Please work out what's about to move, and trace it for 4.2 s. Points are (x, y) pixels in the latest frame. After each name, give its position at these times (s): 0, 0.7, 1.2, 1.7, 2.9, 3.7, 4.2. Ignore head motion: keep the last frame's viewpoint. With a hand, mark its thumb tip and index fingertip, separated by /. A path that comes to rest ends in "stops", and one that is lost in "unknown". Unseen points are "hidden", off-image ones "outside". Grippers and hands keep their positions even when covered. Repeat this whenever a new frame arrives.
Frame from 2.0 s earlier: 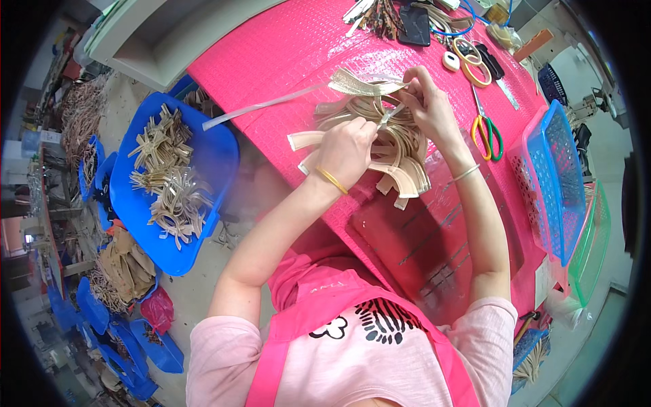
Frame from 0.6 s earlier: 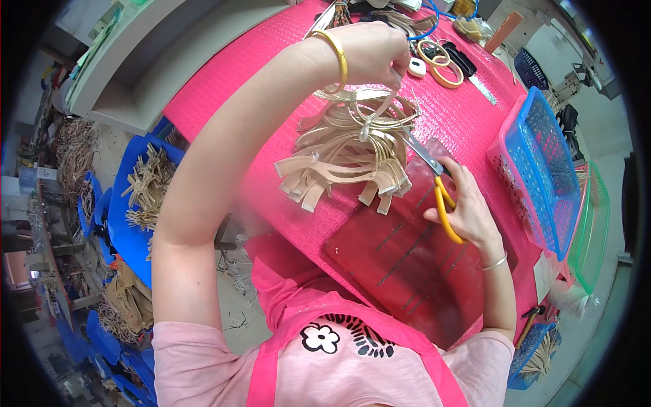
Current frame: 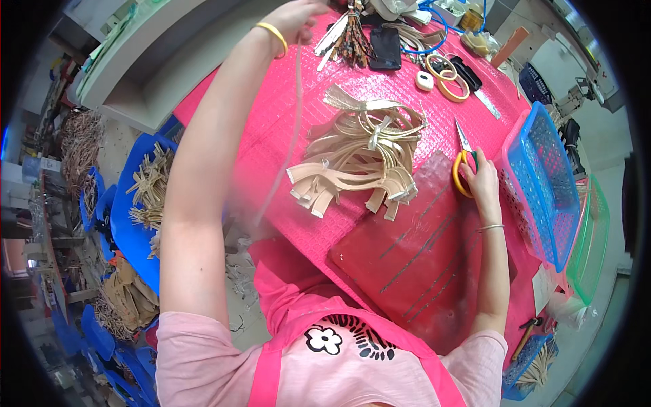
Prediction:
tied bundle of gold straps: (361, 153) (394, 168) (271, 189) (178, 227) (178, 227) hidden hidden
translucent plastic tie strip: (296, 132) (322, 40) (270, 79) stops
large blue plastic bin: (140, 203) (140, 203) (140, 203) (148, 237) (177, 221) (170, 210) (170, 210)
light blue mesh basket: (544, 183) (544, 183) (544, 183) (544, 183) (544, 183) (543, 184) (613, 214)
left hand: (323, 11)/(328, 17) outside (188, 215)/(194, 202) (197, 272)/(194, 262) (224, 260)/(220, 248) (454, 265)/(472, 260) (482, 205)/(500, 202)
right hand: (465, 163)/(478, 151) (429, 175)/(433, 132) (269, 176)/(240, 135) (197, 225)/(185, 214) (291, 188)/(276, 158) (544, 229)/(549, 223) (616, 241)/(617, 241)

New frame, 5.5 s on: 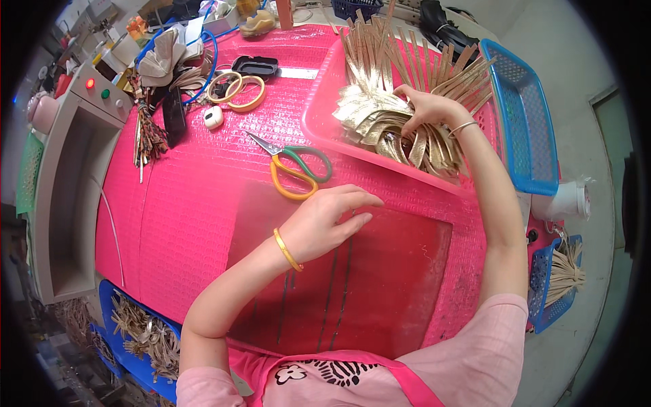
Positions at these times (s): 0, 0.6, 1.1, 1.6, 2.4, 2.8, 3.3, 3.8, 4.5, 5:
stack of beige-gold sandal straps: (387, 114) (398, 75) (378, 113) (378, 115) (300, 87) (337, 244) (349, 260) (350, 236) stops
gold sandal strap with buckle: hidden hidden hidden hidden hidden hidden hidden (349, 255) (276, 339) (283, 341)
left hand: (365, 218)/(376, 202) (345, 220)/(356, 206) (345, 228)/(354, 217) (347, 230)/(357, 218) (366, 118)/(357, 98) (326, 231)/(345, 213) (294, 222)/(307, 197) (320, 212)/(311, 202) (257, 283)/(263, 277) (254, 302)/(265, 291)
right hand: (406, 133)/(395, 95) (432, 103)/(406, 72) (403, 125)/(392, 91) (404, 140)/(391, 96) (352, 174)/(367, 87) (489, 257)/(449, 216) (374, 280)/(380, 274) (373, 282)/(373, 275) (314, 358)/(308, 352) (275, 313)/(272, 312)

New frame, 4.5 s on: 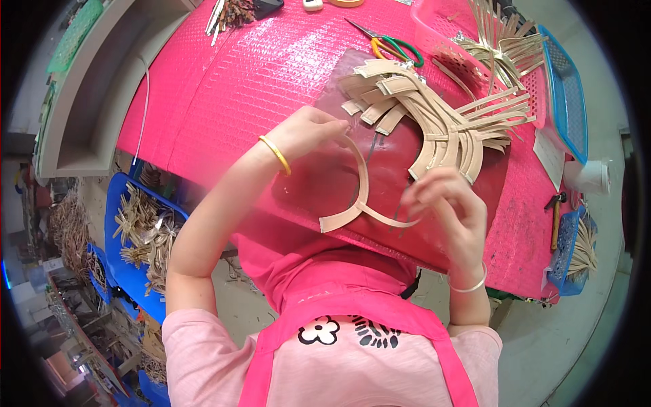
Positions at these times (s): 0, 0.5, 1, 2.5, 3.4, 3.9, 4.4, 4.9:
gold sandal strap with buckle: (361, 193) (355, 205) (346, 192) (339, 140) (327, 146) (326, 150) (326, 154) (319, 151)
left hand: (349, 130)/(348, 135) (343, 147)/(350, 146) (333, 146)/(346, 138) (356, 152)/(375, 159) (349, 156)/(369, 164) (351, 167)/(360, 177) (345, 171)/(351, 195) (334, 174)/(336, 170)
right hand: (426, 198)/(419, 190) (363, 165)/(355, 169) (345, 150)/(335, 157) (388, 198)/(384, 186) (374, 194)/(367, 180) (366, 161)/(365, 152) (363, 154)/(359, 148) (359, 163)/(348, 149)

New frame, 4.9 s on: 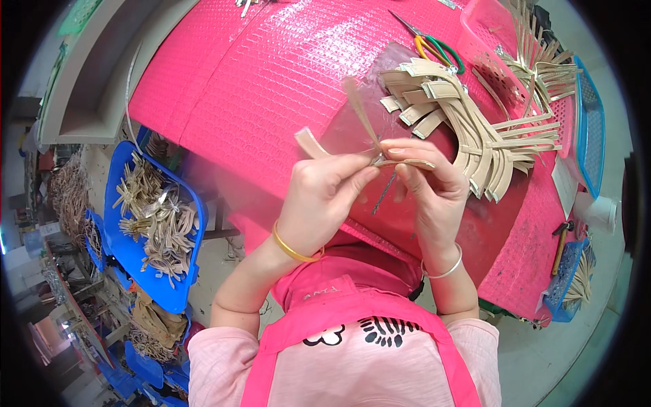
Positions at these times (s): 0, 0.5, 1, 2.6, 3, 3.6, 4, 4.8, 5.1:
gold sandal strap with buckle: (376, 153) (356, 156) (355, 146) (266, 16) (236, 28) (233, 33) stops
gold sandal strap with buckle: hidden hidden hidden hidden hidden (488, 127) (389, 171) (371, 190) (372, 188)
left hand: (370, 174)/(372, 169) (355, 164)/(354, 155) (362, 159)/(363, 150) (226, 26)/(236, 4) (214, 40)/(235, 29) (444, 63)/(445, 52) (346, 89)/(356, 86) (363, 136)/(374, 128) (358, 146)/(373, 131)
right hand: (402, 167)/(393, 151) (386, 161)/(378, 147) (372, 141)/(376, 154) (388, 136)/(381, 125) (501, 166)/(501, 154) (503, 167)/(505, 154) (495, 276)/(486, 268) (376, 139)/(365, 144) (369, 152)/(357, 152)

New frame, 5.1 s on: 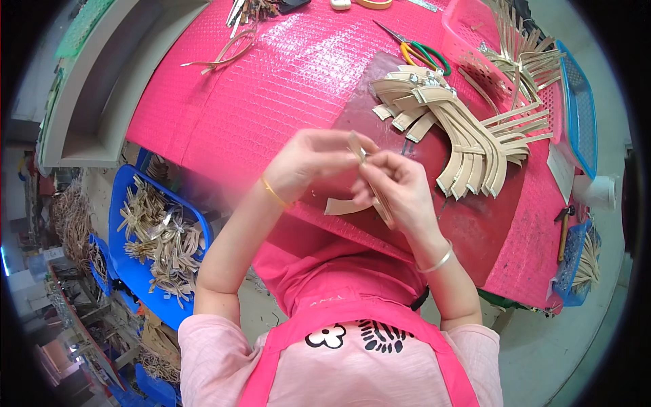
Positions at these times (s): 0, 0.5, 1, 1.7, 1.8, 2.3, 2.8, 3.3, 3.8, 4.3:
gold sandal strap with buckle: (371, 193) (360, 168) (377, 146) (384, 150) (384, 150) (391, 158) (378, 156) (374, 163) (370, 159) (343, 133)
left hand: (355, 154)/(368, 139) (356, 148)/(362, 153) (384, 146)/(400, 159) (389, 156)/(401, 158) (388, 156)/(400, 158) (391, 173)/(398, 170) (373, 170)/(373, 141) (370, 167)/(372, 155) (373, 167)/(373, 160) (336, 142)/(347, 124)
right hand: (366, 160)/(355, 160) (395, 148)/(387, 135) (396, 193)/(391, 182) (401, 209)/(399, 204) (401, 212)/(399, 205) (410, 154)/(411, 149) (401, 152)/(396, 144) (390, 164)/(400, 176) (382, 154)/(384, 157) (325, 88)/(325, 98)

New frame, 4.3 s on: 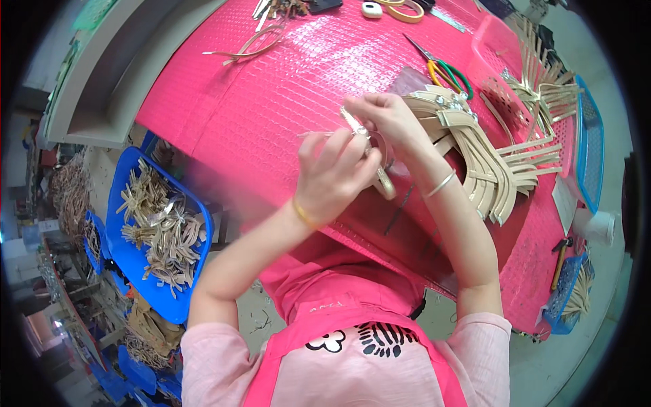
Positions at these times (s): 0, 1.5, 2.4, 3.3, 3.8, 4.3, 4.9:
gold sandal strap with buckle: (252, 46) (193, 52) (218, 59) (214, 52) stops
gold sandal strap with buckle: (368, 148) (189, 25) (222, 51) (217, 49) stops
gold sandal strap with buckle: hidden hidden hidden (487, 159) (456, 210) (404, 207) (380, 201)
left hand: (359, 155)/(373, 139) (183, 33)/(187, 34) (212, 59)/(202, 49) (472, 122)/(470, 113) (414, 147)/(418, 145) (394, 148)/(392, 153) (374, 156)/(382, 139)
right hand: (352, 98)/(350, 107) (436, 227)/(434, 220) (404, 231)/(403, 221) (504, 182)/(509, 171) (506, 261)/(504, 247) (426, 205)/(414, 205) (388, 170)/(376, 174)

